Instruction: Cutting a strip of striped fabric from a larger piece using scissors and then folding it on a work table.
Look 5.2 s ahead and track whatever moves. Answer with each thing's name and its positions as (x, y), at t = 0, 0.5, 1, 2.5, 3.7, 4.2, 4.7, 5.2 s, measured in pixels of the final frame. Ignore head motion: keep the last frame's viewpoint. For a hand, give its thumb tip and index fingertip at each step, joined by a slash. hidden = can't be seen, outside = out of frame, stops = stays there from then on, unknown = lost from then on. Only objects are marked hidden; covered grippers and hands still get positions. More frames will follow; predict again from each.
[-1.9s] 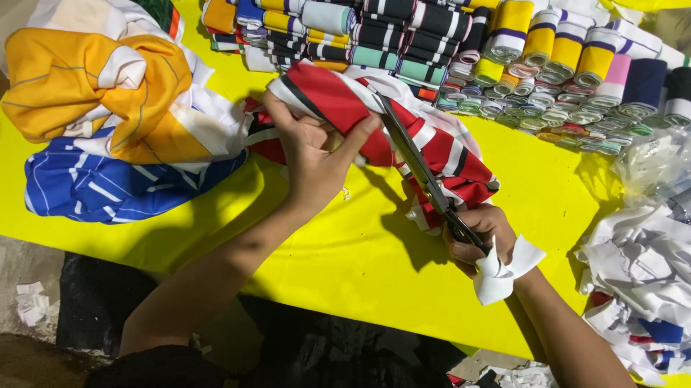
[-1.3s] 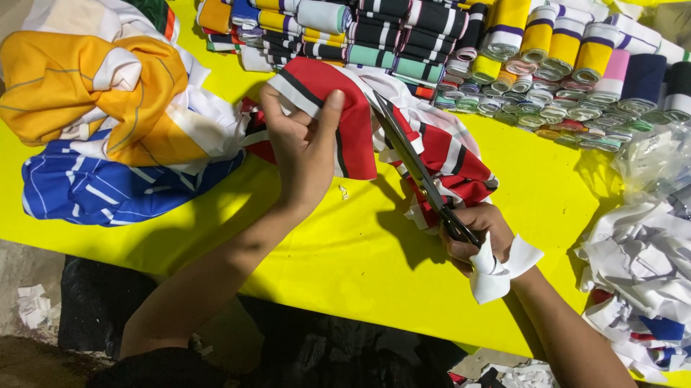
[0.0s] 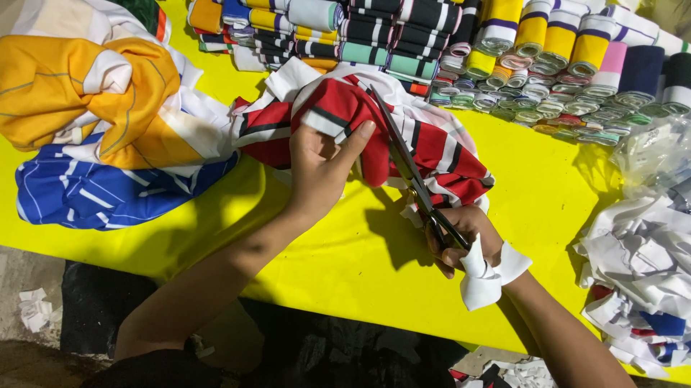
left hand: (367, 128)/(354, 102) (368, 128)/(357, 102) (372, 128)/(361, 102) (376, 129)/(363, 103) (366, 131)/(349, 99) (383, 157)/(374, 120) (379, 162)/(371, 134) (382, 163)/(373, 138)
right hand: (442, 255)/(433, 255) (447, 254)/(433, 254) (443, 255)/(428, 255) (431, 248)/(428, 254) (433, 257)/(430, 259) (444, 266)/(431, 257) (439, 263)/(432, 257) (431, 262)/(430, 258)

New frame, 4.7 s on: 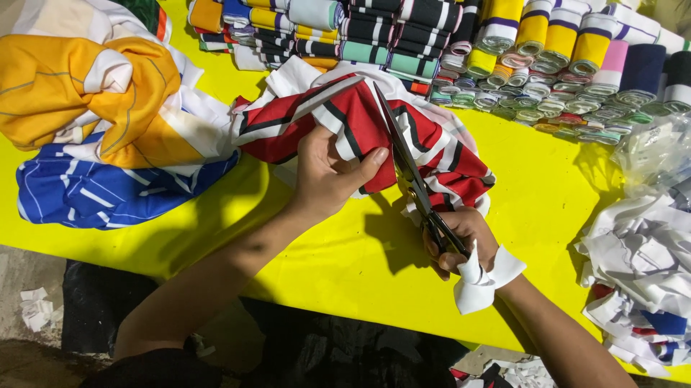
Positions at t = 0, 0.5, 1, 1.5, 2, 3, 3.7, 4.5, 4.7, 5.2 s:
left hand: (381, 160)/(373, 133) (383, 161)/(374, 137) (384, 163)/(373, 134) (384, 164)/(371, 132) (387, 165)/(375, 134) (362, 134)/(358, 117) (370, 138)/(361, 111) (370, 137)/(350, 108) (370, 137)/(348, 106) (370, 134)/(339, 102)
right hand: (440, 262)/(433, 256) (432, 261)/(431, 257) (432, 255)/(432, 257) (442, 263)/(430, 256) (433, 255)/(428, 259) (432, 259)/(428, 259) (441, 259)/(431, 257) (433, 255)/(429, 258) (431, 253)/(429, 258) (427, 255)/(427, 260)

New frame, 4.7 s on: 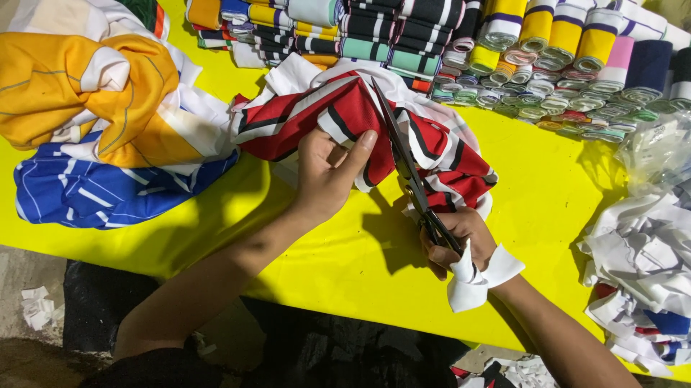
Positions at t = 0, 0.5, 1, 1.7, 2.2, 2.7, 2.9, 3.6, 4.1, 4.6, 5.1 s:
left hand: (370, 135)/(348, 104) (370, 132)/(338, 100) (356, 125)/(313, 93) (362, 131)/(351, 86) (369, 141)/(344, 73) (375, 148)/(348, 74) (376, 149)/(347, 73) (377, 151)/(349, 76) (362, 130)/(347, 75) (366, 129)/(335, 68) (356, 118)/(339, 71)

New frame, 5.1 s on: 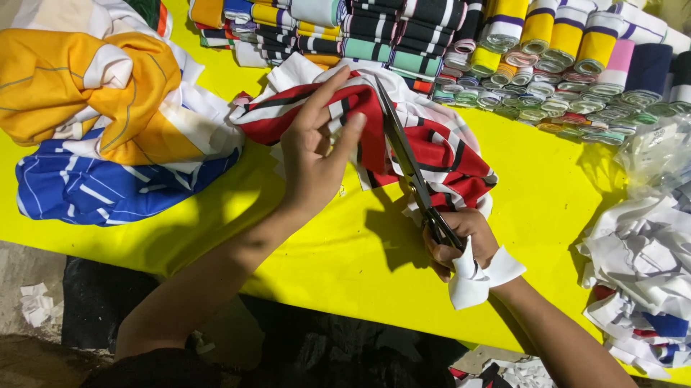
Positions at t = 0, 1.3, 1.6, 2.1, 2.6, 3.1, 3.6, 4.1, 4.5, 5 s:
large black scissors with white cloth tie: (420, 191) (416, 195) (416, 195) (416, 195) (415, 194) (415, 194) (420, 195) (460, 164) (450, 159) (456, 159)
red fabric with black and white stripes: (369, 127) (367, 128) (368, 128) (368, 128) (367, 128) (367, 129) (363, 128) (367, 129) (370, 139) (368, 147)
left hand: (359, 116)/(343, 68) (369, 139)/(351, 75) (374, 147)/(362, 79) (378, 149)/(358, 69) (379, 149)/(359, 66) (380, 150)/(362, 66) (330, 109)/(324, 53) (407, 174)/(407, 132) (398, 158)/(391, 111) (341, 101)/(293, 42)
right hand: (432, 251)/(438, 251) (437, 263)/(441, 258) (437, 264)/(441, 260) (431, 264)/(443, 259) (427, 259)/(441, 259) (424, 251)/(437, 258) (431, 260)/(447, 257) (431, 229)/(430, 209) (431, 223)/(433, 203) (427, 210)/(437, 212)

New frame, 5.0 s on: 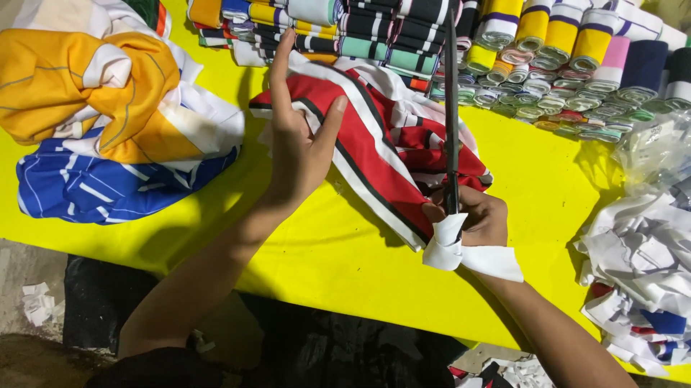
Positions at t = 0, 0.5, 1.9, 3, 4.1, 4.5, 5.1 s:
large black scissors with white cloth tie: (452, 157) (452, 156) (458, 154) (443, 153) (463, 159) (423, 193) (414, 194)
red fabric with black and white stripes: (365, 145) (360, 137) (363, 137) (364, 130) (360, 126) (368, 129) (360, 133)
left hand: (337, 100)/(289, 42) (324, 82)/(250, 12) (411, 211)/(421, 172) (406, 172)/(414, 158) (388, 163)/(384, 123) (367, 137)/(360, 88) (352, 123)/(338, 66)
right hand: (424, 208)/(434, 210) (425, 208)/(433, 210) (428, 222)/(429, 194) (425, 238)/(425, 207) (435, 223)/(435, 199) (442, 273)/(440, 269) (451, 269)/(446, 269)

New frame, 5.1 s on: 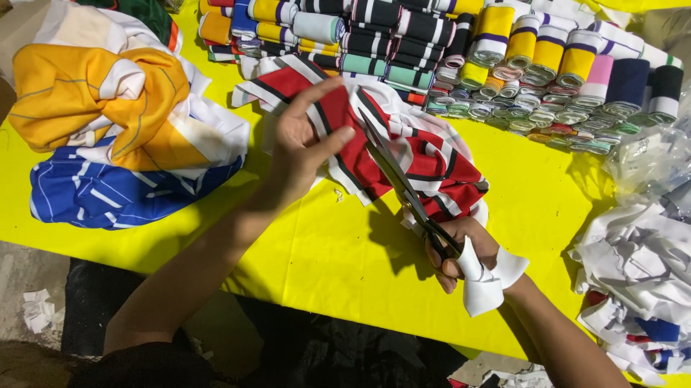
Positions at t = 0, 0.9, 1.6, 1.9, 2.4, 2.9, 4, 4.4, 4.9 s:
left hand: (354, 133)/(341, 80) (371, 159)/(354, 86) (374, 166)/(356, 87) (376, 165)/(355, 85) (376, 173)/(354, 87) (375, 171)/(344, 81) (384, 172)/(342, 86) (384, 172)/(342, 87) (385, 178)/(345, 87)
right hand: (450, 275)/(445, 275) (447, 276)/(431, 271) (451, 278)/(435, 273) (452, 277)/(432, 270) (456, 275)/(434, 269) (457, 279)/(430, 268) (426, 272)/(408, 242) (426, 267)/(417, 255) (434, 268)/(408, 240)

